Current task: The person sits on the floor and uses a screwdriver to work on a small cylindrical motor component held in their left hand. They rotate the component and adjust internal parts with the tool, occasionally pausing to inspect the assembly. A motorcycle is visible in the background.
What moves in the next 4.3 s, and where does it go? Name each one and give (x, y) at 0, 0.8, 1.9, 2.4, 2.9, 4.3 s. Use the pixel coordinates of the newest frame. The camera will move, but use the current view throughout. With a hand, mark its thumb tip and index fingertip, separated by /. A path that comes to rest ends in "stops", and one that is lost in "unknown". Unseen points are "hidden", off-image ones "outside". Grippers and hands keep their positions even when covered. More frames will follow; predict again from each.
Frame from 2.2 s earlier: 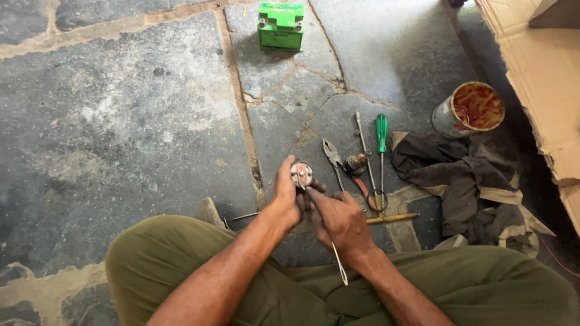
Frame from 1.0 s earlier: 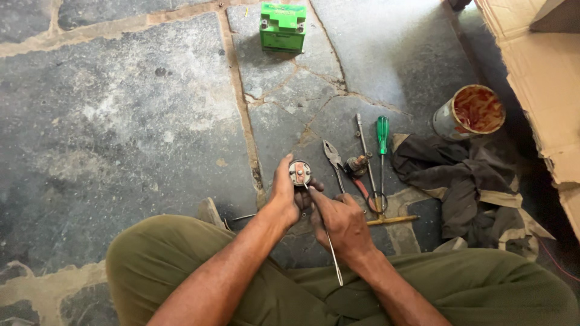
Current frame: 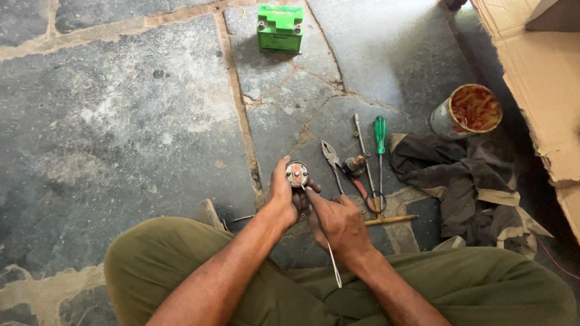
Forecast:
black cylindrical motor body with silver end: (296, 175) (300, 174) (296, 173) (301, 176) (298, 175) (288, 166)
thin metal rod tool with looped end: (326, 239) (324, 237) (324, 239) (325, 236) (324, 237) (313, 238)
left hand: (287, 157)/(307, 174) (289, 157)/(307, 173) (286, 156)/(306, 174) (289, 155)/(307, 174) (288, 156)/(306, 173) (274, 149)/(288, 160)
right hand: (315, 214)/(311, 189) (314, 216)/(308, 189) (313, 218)/(306, 192) (315, 213)/(310, 187) (315, 213)/(310, 186) (323, 223)/(308, 204)

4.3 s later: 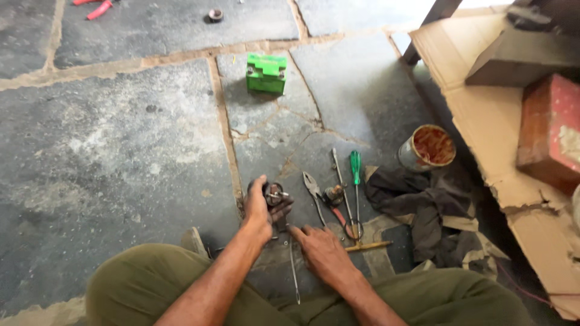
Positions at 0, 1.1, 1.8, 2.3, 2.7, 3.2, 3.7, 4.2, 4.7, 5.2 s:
black cylindrical motor body with silver end: (274, 194) (274, 209) (262, 217) stops
round black motor end cap: (334, 195) (334, 195) (334, 195) (335, 197) (286, 177) (303, 192) (321, 198) stops
steel combination pliers with one red grip: (321, 201) (321, 201) (336, 206) (322, 188) (337, 211) (331, 205) (313, 171) stops
left hand: (262, 177)/(275, 188) (287, 222)/(254, 201) (344, 216)/(342, 182) (359, 213)/(362, 188) (296, 177)/(299, 173) (295, 183)/(300, 180) (310, 179)/(318, 180) (312, 177)/(322, 183) (316, 180)/(323, 179) (320, 185)/(326, 178)
right hand: (308, 247)/(294, 229) (356, 234)/(359, 219) (348, 233)/(349, 220) (342, 237)/(344, 227) (345, 249)/(347, 232) (329, 218)/(347, 194) (318, 202)/(333, 176) (319, 202)/(334, 176) (320, 203)/(337, 175) (337, 193)/(339, 182)

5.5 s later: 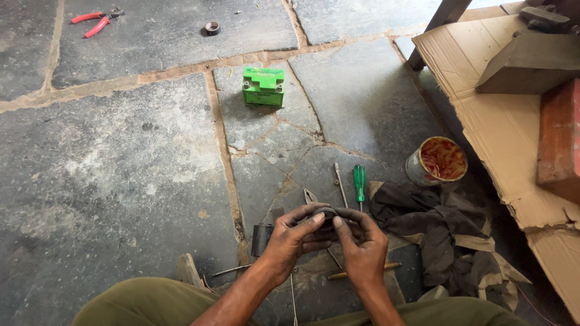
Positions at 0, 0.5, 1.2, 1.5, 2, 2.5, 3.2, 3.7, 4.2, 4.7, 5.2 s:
thin metal rod tool with looped end: (294, 297) (294, 297) (294, 297) (294, 297) (294, 297) (294, 297) (294, 297) (292, 283) (330, 249) (313, 259) (319, 263)
round black motor end cap: (324, 220) (326, 226) (323, 219) (322, 218) (324, 219) (325, 215) (310, 209) (279, 208) (263, 204) (276, 210) (284, 211)
left hand: (319, 216)/(327, 210) (318, 214)/(324, 212) (321, 226)/(320, 206) (321, 227)/(320, 205) (324, 230)/(319, 207) (315, 214)/(325, 204) (296, 199)/(310, 200) (259, 188)/(288, 198) (245, 183)/(268, 192) (262, 196)/(282, 201) (271, 192)/(283, 200)
right hand: (338, 220)/(339, 212) (342, 218)/(337, 214) (342, 218)/(334, 209) (339, 219)/(333, 209) (341, 219)/(335, 207) (341, 218)/(336, 206) (348, 215)/(346, 202) (303, 300)/(286, 287) (319, 235)/(320, 219) (303, 253)/(301, 238) (308, 256)/(305, 235)

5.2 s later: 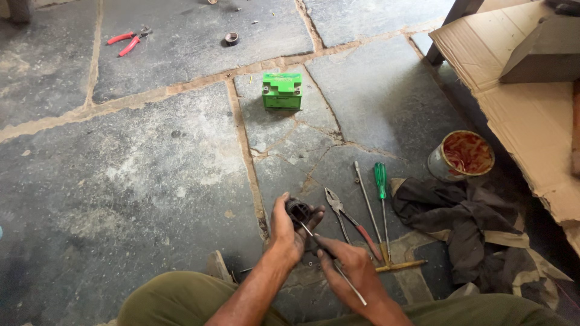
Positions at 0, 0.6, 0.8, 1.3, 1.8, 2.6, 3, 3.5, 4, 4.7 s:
thin metal rod tool with looped end: (333, 263) (337, 263) (335, 266) (338, 263) (318, 286) stops
round black motor end cap: (298, 213) (303, 215) (299, 216) (291, 203) (315, 214) (319, 226) (307, 219) (287, 207) (277, 199) (283, 203)
steel combination pliers with one red grip: (344, 219) (344, 219) (344, 219) (344, 219) (344, 219) (339, 245) (353, 242) (323, 230) (308, 243) (314, 246)
left hand: (285, 194)/(297, 202) (290, 197)/(302, 203) (288, 198)/(300, 203) (294, 188)/(282, 186) (346, 229)/(319, 206) (342, 250)/(322, 218) (317, 215)/(314, 203) (278, 185)/(283, 187) (261, 181)/(271, 189) (274, 190)/(287, 194)
right hand: (322, 255)/(319, 235) (326, 254)/(323, 231) (325, 257)/(319, 234) (340, 251)/(335, 242) (345, 256)/(350, 220) (341, 264)/(351, 234) (353, 238)/(350, 238) (331, 245)/(325, 235) (319, 262)/(321, 236) (321, 269)/(340, 221)

